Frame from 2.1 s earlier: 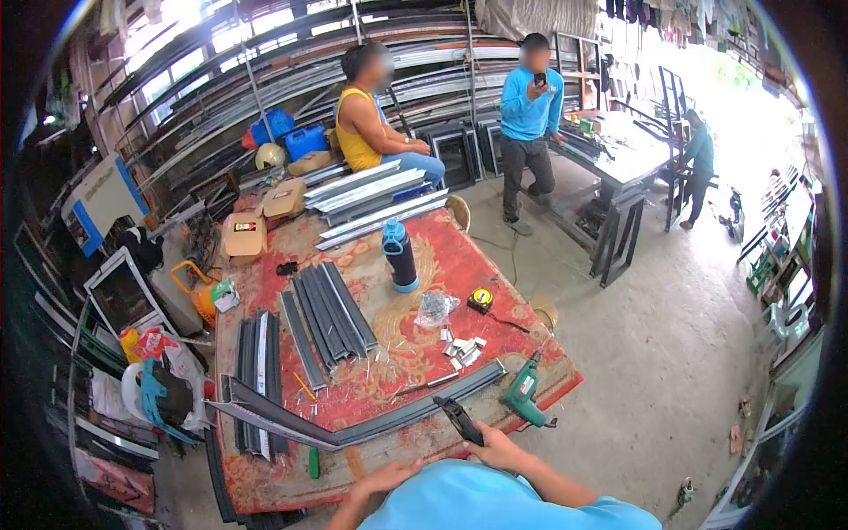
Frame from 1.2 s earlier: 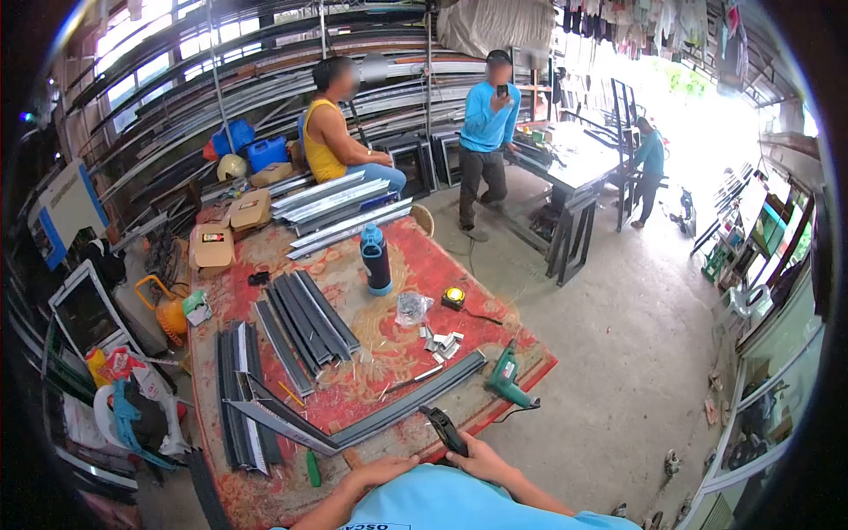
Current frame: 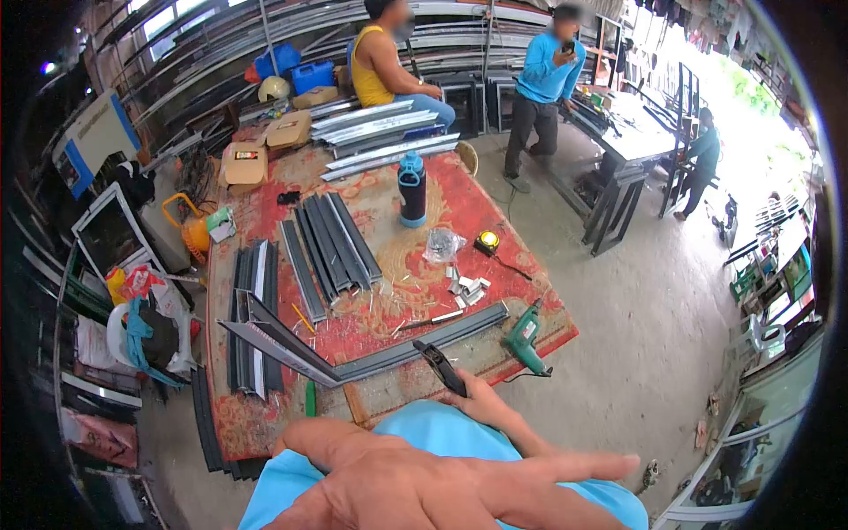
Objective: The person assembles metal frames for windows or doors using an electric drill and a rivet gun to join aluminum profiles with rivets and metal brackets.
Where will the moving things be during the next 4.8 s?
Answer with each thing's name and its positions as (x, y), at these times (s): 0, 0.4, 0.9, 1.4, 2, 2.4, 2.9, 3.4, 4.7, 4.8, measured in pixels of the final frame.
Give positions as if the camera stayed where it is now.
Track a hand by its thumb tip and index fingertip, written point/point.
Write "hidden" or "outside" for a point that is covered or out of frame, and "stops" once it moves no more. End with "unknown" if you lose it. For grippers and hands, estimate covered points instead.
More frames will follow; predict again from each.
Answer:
black hand rivet gun: (443, 368) (438, 369) (447, 364) (436, 365) (439, 365) (439, 365) (438, 366) (445, 374) (443, 390) (441, 390)
right hand: (446, 398)/(448, 373) (442, 397)/(443, 370) (450, 390)/(452, 367) (438, 387)/(445, 375) (440, 386)/(448, 377) (440, 388)/(448, 379) (440, 390)/(447, 377) (445, 396)/(454, 386) (443, 409)/(449, 402) (441, 409)/(448, 401)

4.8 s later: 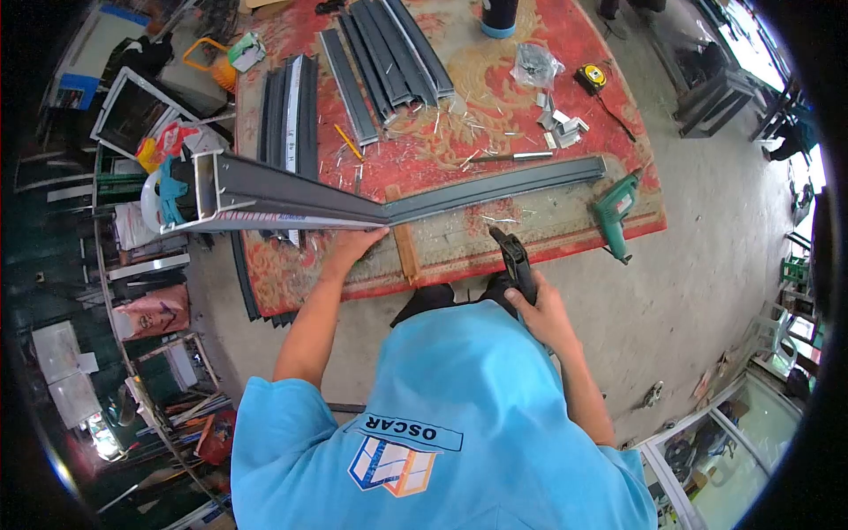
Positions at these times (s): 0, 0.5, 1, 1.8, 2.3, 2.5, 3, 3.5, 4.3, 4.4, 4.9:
black hand rivet gun: (517, 264) (462, 240) (439, 235) (421, 235) (418, 234) (417, 232) (422, 235) (412, 234) (419, 233) (417, 243) (423, 232)
right hand: (512, 291)/(521, 278) (459, 242)/(466, 233) (431, 229)/(437, 235) (412, 224)/(421, 244) (400, 239)/(413, 247) (404, 246)/(419, 254) (418, 242)/(426, 253) (396, 241)/(412, 261) (414, 230)/(417, 249) (412, 241)/(411, 261) (407, 235)/(417, 253)

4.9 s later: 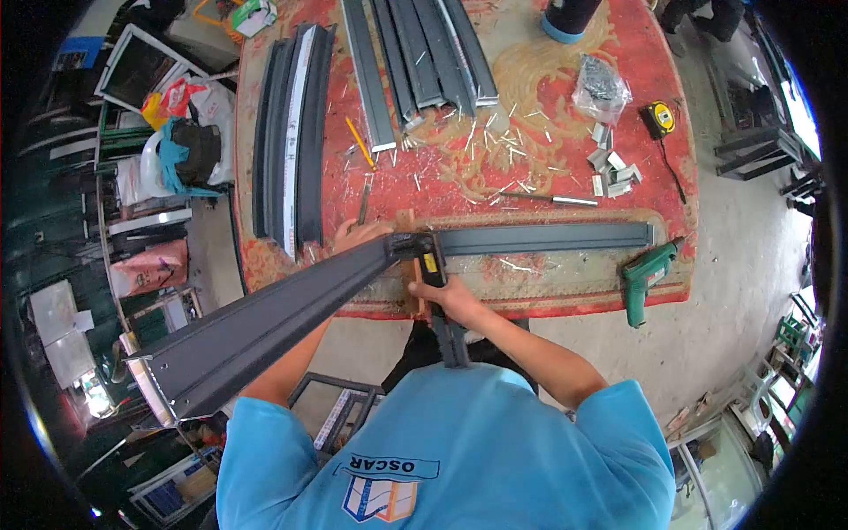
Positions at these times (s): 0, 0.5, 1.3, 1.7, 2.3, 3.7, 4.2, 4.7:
black hand rivet gun: (433, 276) (482, 179) (495, 172) stops
green electric drill: (645, 274) (645, 274) (649, 268) (659, 269) (617, 305) (473, 263) stops
right hand: (414, 287)/(422, 302) (494, 198)/(497, 172) (631, 284)/(666, 267) (637, 280)/(671, 277) (633, 326)/(621, 296) (487, 255)/(488, 252) (485, 259)/(484, 248) (485, 260)/(484, 246)

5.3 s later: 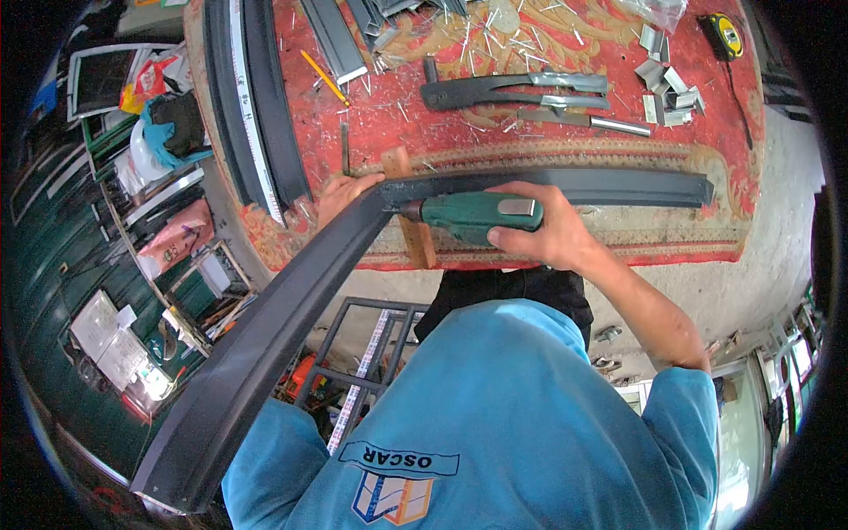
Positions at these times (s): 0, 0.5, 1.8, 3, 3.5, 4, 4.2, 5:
green electric drill: (477, 216) (476, 215) (476, 213) (473, 221) (497, 225) (652, 306) (692, 343) (725, 234)
L-shaped dark gray aluminum frame: (382, 196) (381, 195) (384, 196) (383, 196) (385, 199) (399, 220) (399, 212) (390, 222)
right hand: (495, 238)/(492, 201) (496, 239)/(492, 199) (491, 239)/(487, 199) (484, 242)/(487, 210) (504, 242)/(503, 206) (660, 341)/(652, 295) (698, 373)/(698, 328) (697, 262)/(739, 245)

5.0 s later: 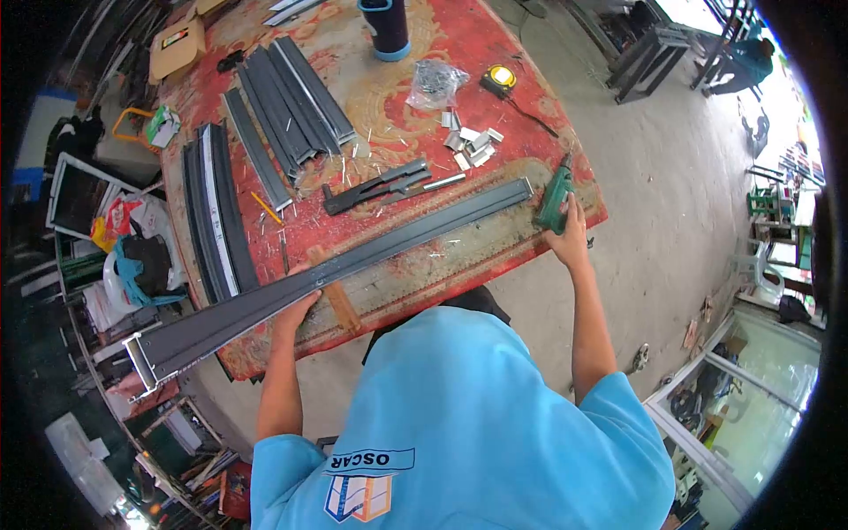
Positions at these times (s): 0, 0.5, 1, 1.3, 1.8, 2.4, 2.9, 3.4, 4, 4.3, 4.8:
black hand rivet gun: (375, 188) (376, 187) (358, 182) (345, 173) (525, 324) (481, 310) (399, 292) (419, 275) (410, 268) stops
left hand: (317, 294)/(307, 269) (297, 290)/(293, 279) (267, 276)/(259, 268) (258, 232)/(252, 232) (267, 216)/(263, 211) (248, 289)/(248, 280) (364, 311)/(348, 287) (368, 269)/(376, 258) (378, 270)/(367, 246) (366, 274)/(348, 247) (361, 260)/(362, 254)
right hand: (547, 230)/(572, 195) (409, 195)/(408, 174) (366, 194)/(367, 173) (354, 226)/(364, 216) (510, 344)/(521, 340) (514, 334)/(507, 324) (462, 322)/(432, 301) (475, 332)/(456, 286) (469, 319)/(441, 278) (460, 310)/(429, 275) (464, 315)/(433, 276)

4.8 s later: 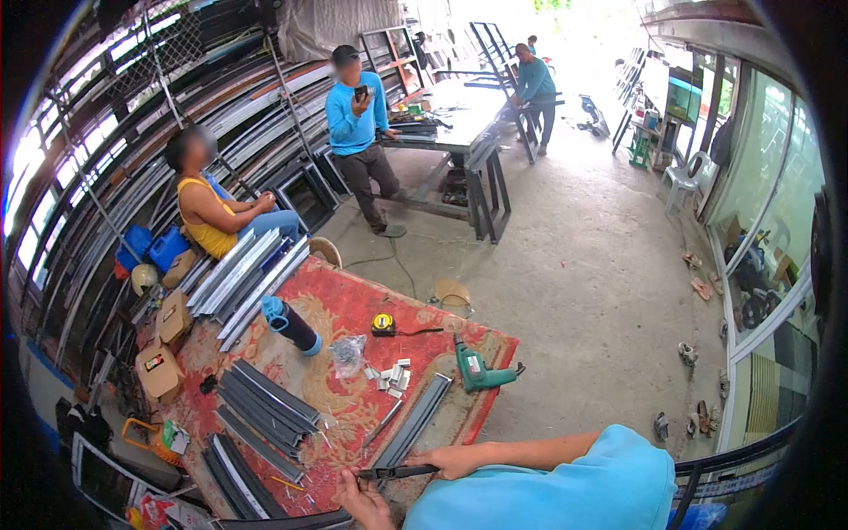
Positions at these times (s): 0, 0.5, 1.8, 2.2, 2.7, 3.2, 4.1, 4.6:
black hand rivet gun: (398, 472) (403, 472) (432, 448) (445, 463) (387, 484) (380, 498) (375, 509) (374, 509)
L-shaped dark gray aluminum frame: (400, 445) (400, 445) (400, 445) (400, 445) (316, 513) (308, 496) stops
left hand: (345, 472)/(347, 470) (348, 469)/(345, 465) (413, 494)/(411, 495) outside outside/(337, 528) (353, 522)/(334, 508) (345, 521)/(341, 508) (345, 518)/(336, 506)
right hand: (440, 474)/(402, 463) (445, 481)/(408, 463) (442, 466)/(438, 452) (447, 479)/(447, 463) (387, 493)/(391, 480) (376, 501)/(386, 500) (368, 511)/(382, 514) (370, 518)/(378, 515)

